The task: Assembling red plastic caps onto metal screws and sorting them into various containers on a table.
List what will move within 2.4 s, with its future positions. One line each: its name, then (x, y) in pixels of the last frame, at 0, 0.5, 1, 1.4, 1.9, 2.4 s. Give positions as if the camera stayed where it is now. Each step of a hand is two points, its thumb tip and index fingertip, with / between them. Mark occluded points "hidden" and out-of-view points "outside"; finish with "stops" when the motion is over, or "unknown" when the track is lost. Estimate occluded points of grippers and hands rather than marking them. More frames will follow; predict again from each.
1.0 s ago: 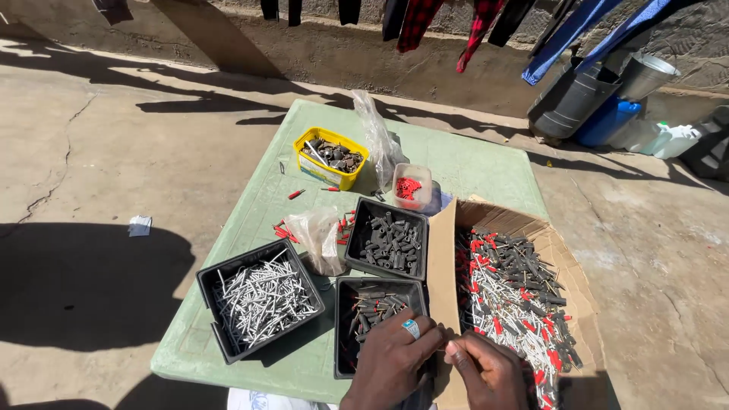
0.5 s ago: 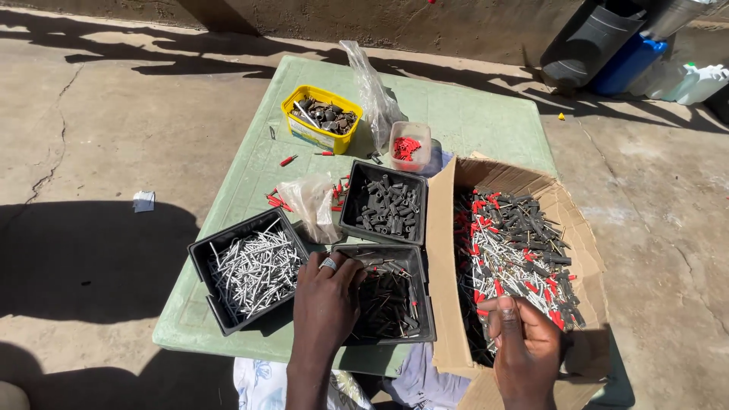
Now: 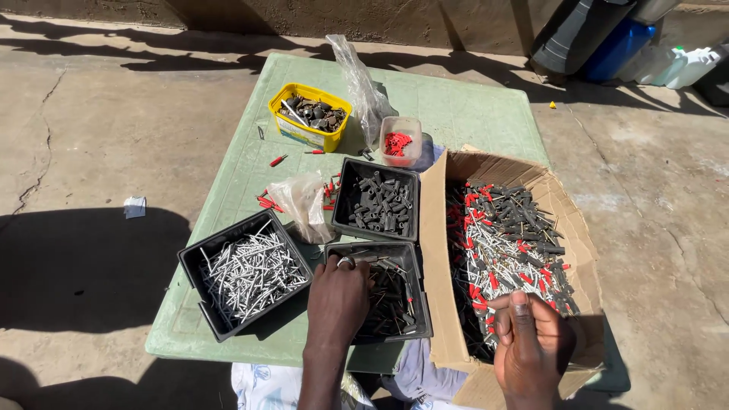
small screw with plastic cap: (513, 294) (504, 293) (581, 217) (481, 257) (531, 256) (549, 257)
left hand: (371, 281)/(362, 272) (353, 290)/(334, 295) (361, 291)/(350, 286) (380, 302)/(369, 297) (380, 302)/(377, 289) (391, 296)/(384, 289)
right hand: (520, 297)/(494, 307) (512, 291)/(487, 306) (581, 219)/(566, 224) (478, 265)/(488, 259) (538, 269)/(531, 265) (560, 265)/(546, 263)

